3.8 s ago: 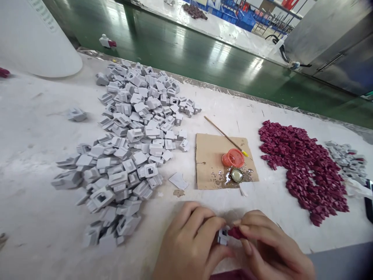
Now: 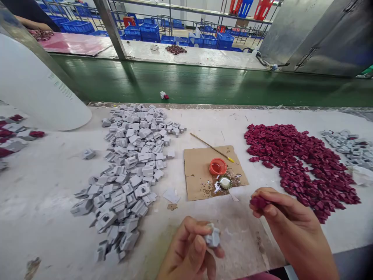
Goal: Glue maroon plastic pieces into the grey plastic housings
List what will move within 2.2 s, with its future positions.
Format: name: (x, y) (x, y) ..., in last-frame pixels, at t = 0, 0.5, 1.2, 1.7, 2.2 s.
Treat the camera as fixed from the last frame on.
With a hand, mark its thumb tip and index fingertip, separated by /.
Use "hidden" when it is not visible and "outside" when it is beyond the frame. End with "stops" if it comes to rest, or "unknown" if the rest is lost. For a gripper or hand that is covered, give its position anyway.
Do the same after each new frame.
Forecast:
maroon plastic piece: (258, 202) (239, 183) (229, 182) (229, 200) (210, 221)
right hand: (265, 207)/(264, 198) (247, 189)/(241, 184) (238, 188)/(231, 183) (239, 207)/(231, 199) (223, 229)/(215, 223)

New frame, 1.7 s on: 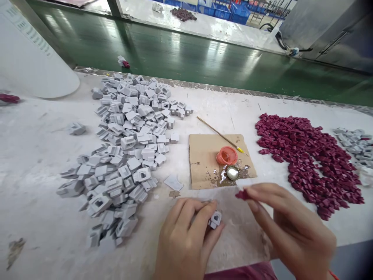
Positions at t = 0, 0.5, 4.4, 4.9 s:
grey plastic housing: (215, 219) (213, 220) (145, 54) (145, 54)
maroon plastic piece: (242, 194) (220, 215) (152, 56) (152, 56)
maroon plastic piece: hidden hidden (233, 173) (245, 174)
right hand: (249, 201)/(245, 193) (230, 222)/(224, 217) (244, 177)/(232, 172) (254, 181)/(248, 174)

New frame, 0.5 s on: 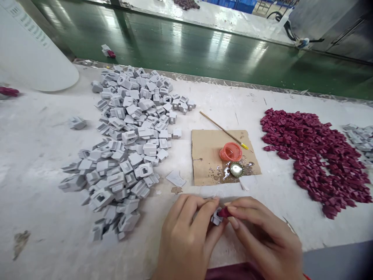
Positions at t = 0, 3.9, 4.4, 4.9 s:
grey plastic housing: (217, 217) (146, 42) stops
maroon plastic piece: (224, 212) (153, 43) stops
maroon plastic piece: hidden (238, 170) (250, 171) (234, 228)
right hand: (234, 219)/(228, 214) (249, 174)/(237, 169) (260, 178)/(254, 171) (240, 232)/(238, 230)

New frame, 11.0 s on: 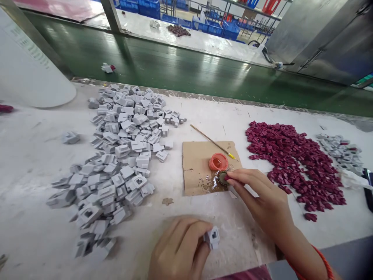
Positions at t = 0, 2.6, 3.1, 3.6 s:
grey plastic housing: (213, 237) (188, 73) stops
maroon plastic piece: (227, 178) (195, 72) stops
maroon plastic piece: hidden hidden (258, 202) (227, 178)

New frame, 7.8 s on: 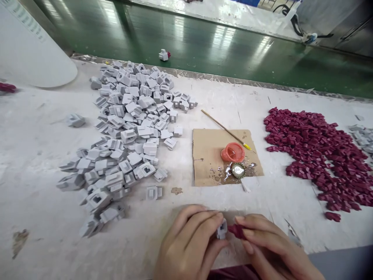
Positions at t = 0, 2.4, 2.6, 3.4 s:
grey plastic housing: (221, 229) (195, 43) stops
maroon plastic piece: (237, 231) (201, 45) stops
maroon plastic piece: hidden (295, 213) (275, 195) (248, 172)
right hand: (245, 239)/(241, 235) (278, 210)/(277, 202) (271, 197)/(269, 189) (251, 178)/(251, 173)

